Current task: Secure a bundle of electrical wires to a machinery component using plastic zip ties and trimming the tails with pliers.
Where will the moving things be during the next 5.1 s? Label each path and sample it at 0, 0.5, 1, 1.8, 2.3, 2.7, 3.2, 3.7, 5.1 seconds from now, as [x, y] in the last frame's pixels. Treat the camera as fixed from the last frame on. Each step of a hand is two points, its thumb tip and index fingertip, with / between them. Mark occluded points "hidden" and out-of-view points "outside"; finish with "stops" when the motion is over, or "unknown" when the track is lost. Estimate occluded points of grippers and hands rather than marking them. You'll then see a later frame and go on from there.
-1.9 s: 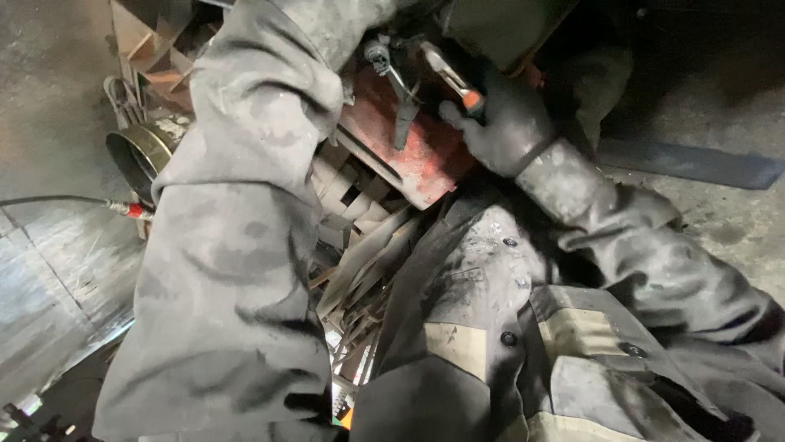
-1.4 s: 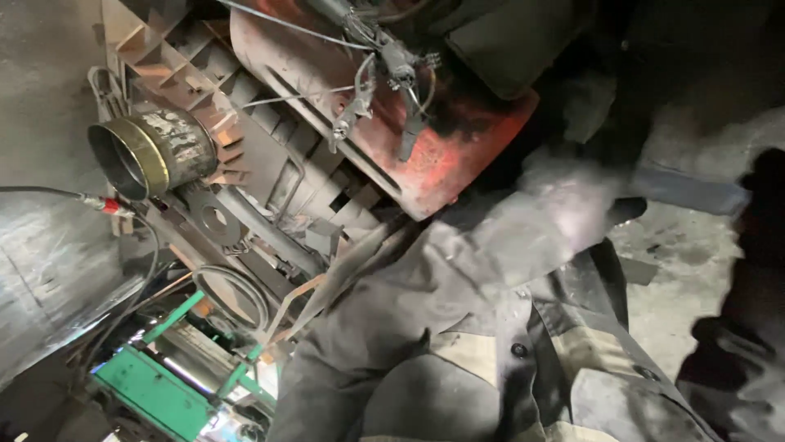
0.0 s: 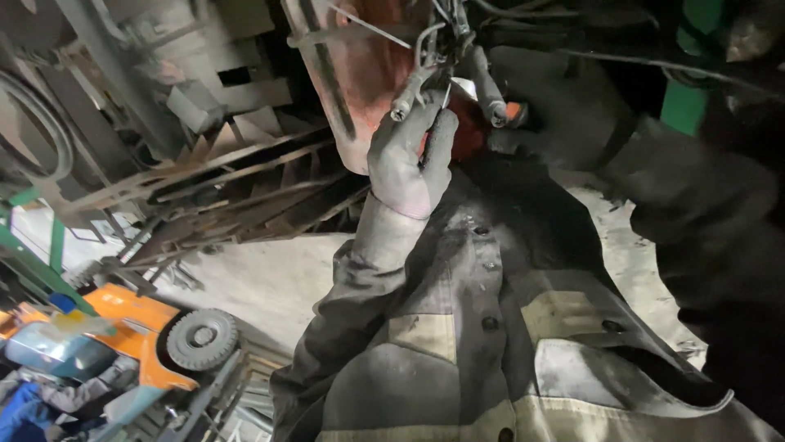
orange-handled cutting pliers: [505, 110] [512, 108] [509, 110] [598, 107] [563, 108] [541, 114] [546, 121] hidden [580, 5]
white zip tie tail: [446, 96] [447, 104] [481, 82] [545, 40] [542, 37] [540, 34] [568, 34] [641, 26] [328, 83]
white zip tie tail: [368, 25] [368, 25] [368, 25] [368, 25] [368, 25] [368, 25] hidden hidden [305, 98]
left hand: [447, 116]/[444, 94] [445, 121]/[438, 91] [432, 128]/[430, 106] [492, 61]/[477, 59] [523, 45]/[516, 28] [512, 56]/[506, 57] [494, 73]/[496, 75] [475, 101]/[483, 101] [350, 121]/[356, 106]
right hand: [491, 142]/[490, 88] [498, 125]/[488, 103] [493, 137]/[474, 95] [587, 131]/[593, 78] [585, 117]/[583, 51] [567, 118]/[560, 72] [612, 109]/[618, 54] unknown

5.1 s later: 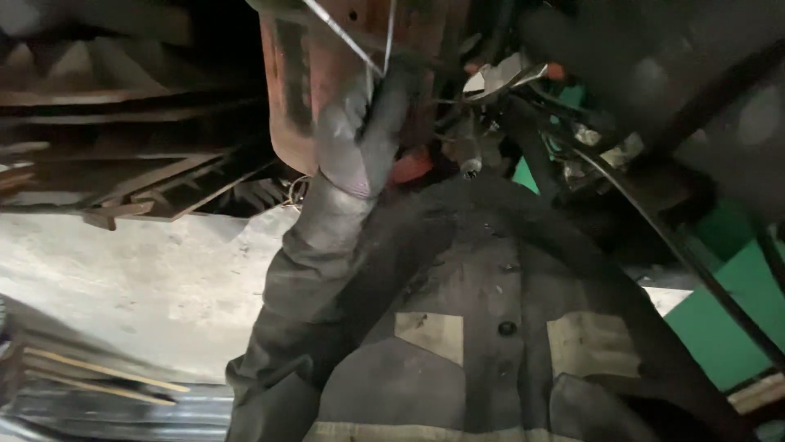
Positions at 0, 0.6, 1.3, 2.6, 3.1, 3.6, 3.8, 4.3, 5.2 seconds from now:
orange-handled cutting pliers: [540, 74] [579, 56] outside [762, 107] [721, 103] [667, 121] [633, 133] [683, 115] [674, 118]
white zip tie tail: [390, 33] [422, 30] [435, 39] hidden hidden hidden hidden hidden hidden
white zip tie tail: [341, 34] [370, 37] [399, 39] hidden hidden hidden hidden hidden hidden
bundle of electrical wires with connectors: [472, 104] [472, 104] [472, 104] outside outside outside outside outside outside
left hand: [400, 86]/[406, 73] [432, 59]/[438, 42] [427, 70]/[449, 61] outside outside outside outside [609, 47]/[638, 37] outside
right hand: [702, 233]/[722, 212] [718, 243]/[735, 220] [644, 287]/[661, 273] [615, 135]/[658, 99] [593, 136]/[616, 99] [565, 158]/[588, 122] [550, 167]/[571, 135] [580, 156]/[597, 125] [574, 153]/[592, 125]

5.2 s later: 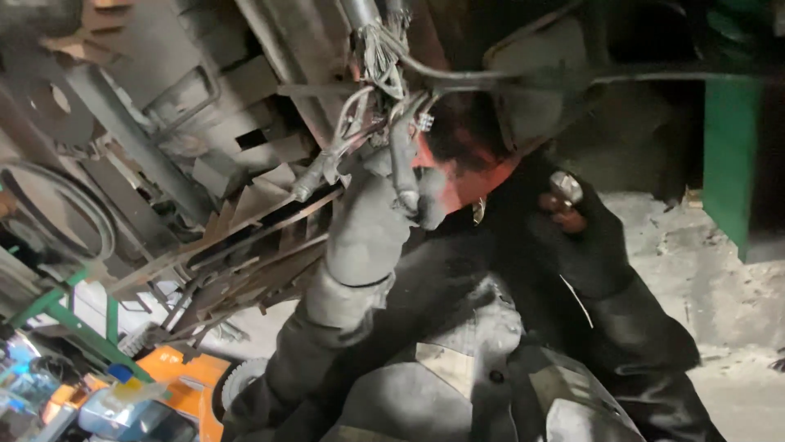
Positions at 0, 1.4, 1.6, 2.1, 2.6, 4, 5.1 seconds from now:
orange-handled cutting pliers: [564, 205] [385, 202] [398, 197] [395, 228] stops
bundle of electrical wires with connectors: [386, 104] [390, 89] [390, 89] [407, 127] [398, 143] [399, 112] hidden
left hand: [380, 184]/[414, 149] [358, 206]/[348, 190] [399, 232]/[396, 214] [535, 164]/[510, 121] [497, 150]/[474, 121] [501, 166]/[473, 129] [508, 199]/[509, 192]
right hand: [542, 223]/[556, 184] [409, 209]/[388, 180] [432, 230]/[417, 195] [521, 118]/[520, 69] [506, 130]/[491, 95] [598, 136]/[601, 86] outside

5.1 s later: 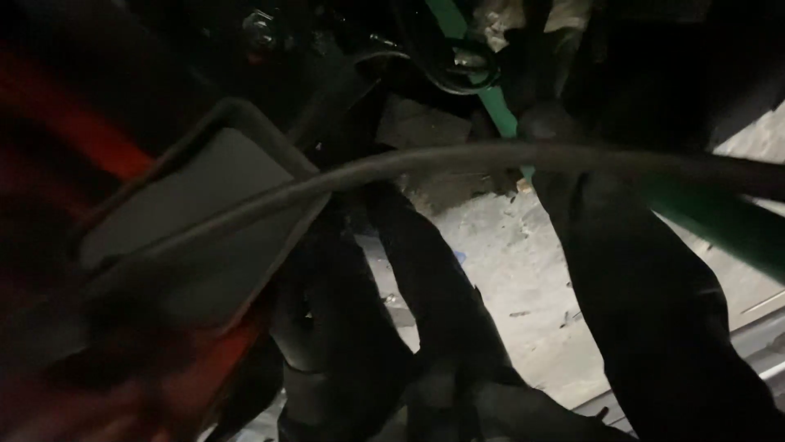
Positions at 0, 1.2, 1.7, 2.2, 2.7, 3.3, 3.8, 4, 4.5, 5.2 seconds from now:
bunch of white zip ties: hidden hidden hidden hidden [524, 47] [358, 378] outside outside outside outside
left hand: [313, 298]/[314, 289] [324, 294]/[321, 282] [354, 256]/[348, 238] [405, 223]/[394, 196] [464, 201]/[443, 154] [367, 429]/[385, 392] outside outside outside outside
right hand: [513, 150]/[512, 124] [534, 160]/[526, 141] [543, 202]/[534, 184] [557, 226]/[548, 209] [545, 212]/[534, 194] [379, 376]/[352, 329] outside outside outside outside

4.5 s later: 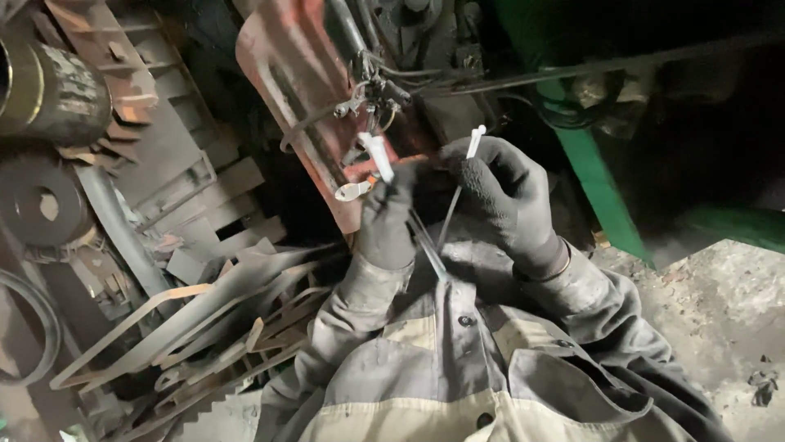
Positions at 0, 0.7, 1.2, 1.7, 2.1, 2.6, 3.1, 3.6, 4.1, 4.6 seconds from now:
bundle of electrical wires with connectors: [374, 92] [374, 92] [374, 92] [348, 106] [355, 103] [348, 117] [367, 101] [364, 99] [369, 89] [372, 89]
bunch of white zip ties: [388, 174] [393, 183] [396, 173] [378, 129] [386, 116] [411, 156] [405, 103] [388, 105] [390, 107] [383, 112]
single white zip tie: [464, 174] [429, 178] [425, 182] [413, 139] [412, 134] [426, 139] [415, 124] [408, 122] [414, 110] [446, 156]
left hand: [409, 205]/[414, 211] [417, 172]/[412, 163] [413, 169]/[414, 164] [386, 136]/[369, 120] [387, 122]/[379, 105] [396, 158]/[385, 123] [404, 116]/[399, 101] [407, 119]/[410, 117] [416, 109]/[416, 107] [413, 115]/[417, 110]
right hand: [461, 167]/[447, 159] [438, 188]/[440, 160] [431, 185]/[427, 181] [428, 150]/[426, 146] [426, 142]/[424, 133] [440, 146]/[438, 138] [430, 135]/[433, 125] [423, 131]/[419, 122] [427, 129]/[422, 124] [461, 162]/[445, 150]

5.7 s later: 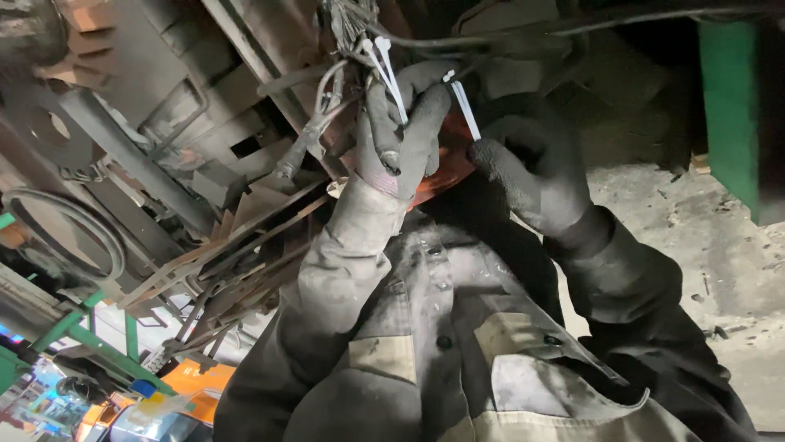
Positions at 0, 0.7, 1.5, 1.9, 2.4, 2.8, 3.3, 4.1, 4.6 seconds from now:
bundle of electrical wires with connectors: [356, 59] [358, 62] [355, 66] [358, 75] [365, 65] [368, 70] [386, 63] [377, 70] [343, 92]
bunch of white zip ties: [391, 83] [390, 86] [393, 94] [397, 96] [409, 79] [426, 75] [442, 72] [416, 74] [417, 121]
single white zip tie: [466, 110] [461, 107] [448, 83] [447, 89] [450, 71] [425, 126] [445, 123] [376, 155] hidden
left hand: [443, 90]/[451, 77] [439, 94]/[447, 83] [444, 100]/[447, 86] [438, 109]/[424, 88] [419, 102]/[419, 79] [421, 94]/[430, 109] [449, 100]/[434, 117] [423, 108]/[424, 105] [417, 127]/[374, 91]
right hand: [483, 145]/[478, 153] [476, 146]/[476, 148] [461, 119]/[458, 119] [447, 126]/[449, 118] [475, 124]/[467, 101] [440, 58]/[436, 22] [466, 62]/[443, 41] [400, 129]/[370, 126] [385, 156]/[372, 154]

